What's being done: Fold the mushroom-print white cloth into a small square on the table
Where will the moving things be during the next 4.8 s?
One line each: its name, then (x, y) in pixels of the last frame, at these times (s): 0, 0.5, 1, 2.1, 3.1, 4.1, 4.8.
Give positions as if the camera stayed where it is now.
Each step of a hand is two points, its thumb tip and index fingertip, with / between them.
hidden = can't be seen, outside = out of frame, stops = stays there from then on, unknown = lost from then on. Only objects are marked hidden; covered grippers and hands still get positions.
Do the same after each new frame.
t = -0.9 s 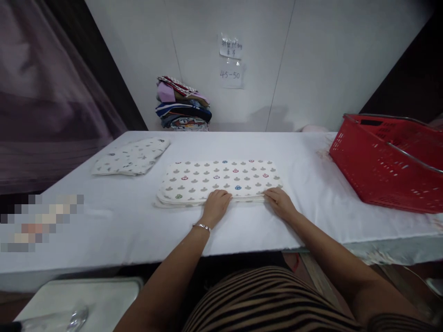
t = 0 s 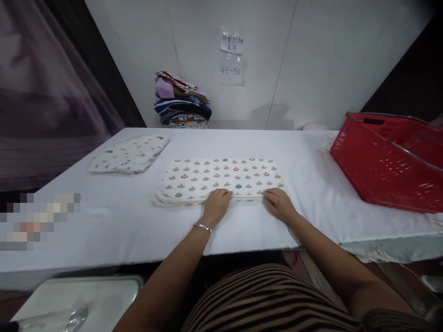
mushroom-print white cloth: (221, 179) (221, 178) (221, 178) (221, 179) (230, 181) stops
left hand: (228, 197)/(233, 196) (226, 198)/(232, 201) (229, 198)/(231, 201) (228, 198)/(230, 200) (223, 204)/(233, 200) (185, 177)/(187, 172) (200, 159)/(197, 160)
right hand: (266, 199)/(261, 196) (267, 197)/(262, 195) (265, 197)/(260, 196) (266, 198)/(260, 199) (276, 204)/(266, 197) (266, 164)/(270, 166) (269, 157)/(273, 158)

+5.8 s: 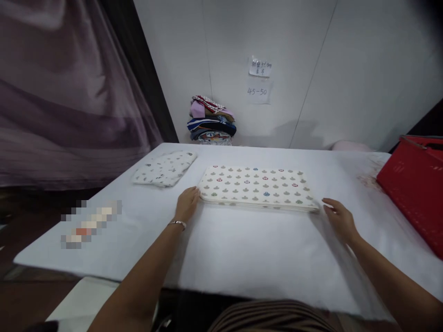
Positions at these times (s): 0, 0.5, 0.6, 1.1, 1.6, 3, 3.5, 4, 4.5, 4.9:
left hand: (199, 194)/(204, 190) (224, 202)/(228, 201) (224, 202)/(227, 201) (224, 202)/(229, 202) (225, 203)/(229, 204) (200, 201)/(202, 205) (205, 194)/(205, 199) (205, 194)/(204, 200) (205, 194)/(205, 199) (204, 197)/(202, 202)
right hand: (323, 205)/(317, 200) (262, 205)/(256, 204) (259, 204)/(255, 203) (255, 203)/(250, 202) (250, 204)/(244, 201) (215, 202)/(212, 201) (210, 201)/(209, 201) stops

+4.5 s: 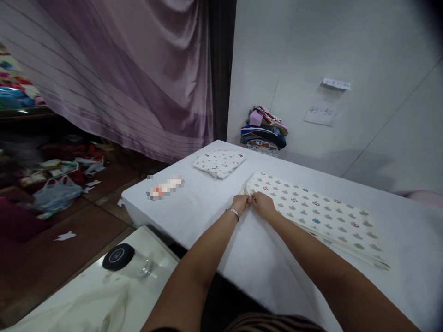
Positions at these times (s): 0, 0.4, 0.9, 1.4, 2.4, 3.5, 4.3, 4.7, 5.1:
mushroom-print white cloth: (305, 208) (305, 208) (304, 208) (304, 208) (305, 208) (304, 208) (299, 201) stops
right hand: (253, 198)/(251, 201) (253, 199)/(251, 202) (256, 197)/(253, 200) (252, 201)/(252, 204) (252, 200)/(250, 204) (253, 200)/(249, 203) (272, 214)/(262, 210) (366, 258)/(352, 247) (388, 265)/(384, 257)

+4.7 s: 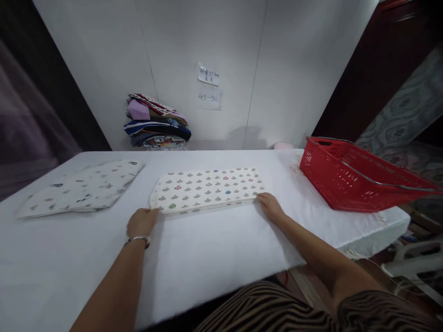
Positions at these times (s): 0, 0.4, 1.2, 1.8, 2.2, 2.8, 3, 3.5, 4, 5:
left hand: (158, 209)/(153, 213) (158, 208)/(153, 214) (158, 209)/(155, 215) (160, 206)/(155, 213) (160, 204)/(155, 215) (158, 207)/(156, 217) (158, 207)/(155, 214) (158, 209)/(157, 214) (170, 206)/(175, 198) (183, 192)/(178, 186)
right hand: (261, 202)/(254, 200) (270, 198)/(268, 194) (268, 198)/(266, 195) (268, 197)/(263, 197) unknown

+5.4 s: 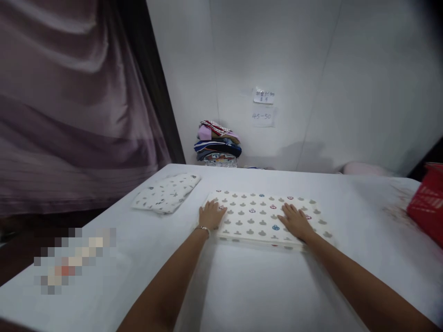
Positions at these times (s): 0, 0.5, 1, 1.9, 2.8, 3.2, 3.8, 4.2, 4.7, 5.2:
left hand: (225, 209)/(220, 202) (215, 200)/(213, 196) unknown
right hand: (279, 217)/(279, 208) (281, 219)/(283, 205) (279, 218)/(278, 205) (297, 204)/(302, 196) (273, 203)/(276, 196) (255, 203)/(256, 194) (279, 216)/(280, 206) (285, 221)/(284, 211) stops

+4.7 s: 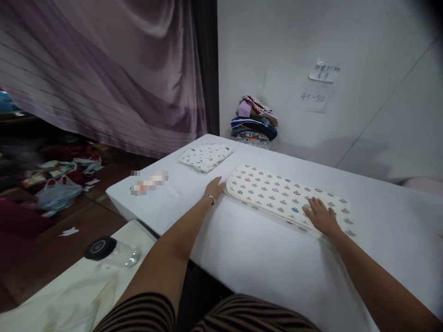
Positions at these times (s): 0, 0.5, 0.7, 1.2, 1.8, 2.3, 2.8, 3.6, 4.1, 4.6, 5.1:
mushroom-print white cloth: (282, 199) (283, 198) (284, 198) (283, 198) (283, 198) (283, 198) (279, 194) stops
left hand: (224, 183)/(222, 179) (232, 194)/(235, 196) (233, 193)/(234, 198) (229, 195)/(232, 198) (233, 193)/(236, 193) (247, 192)/(246, 184) (242, 184)/(239, 176) stops
right hand: (305, 208)/(307, 200) (306, 208)/(306, 200) (306, 207)/(307, 200) (306, 207)/(306, 199) (302, 210)/(302, 197) (304, 209)/(304, 198) (302, 205)/(303, 197) (355, 223)/(353, 222) (353, 235)/(358, 249) (349, 239)/(359, 250) unknown

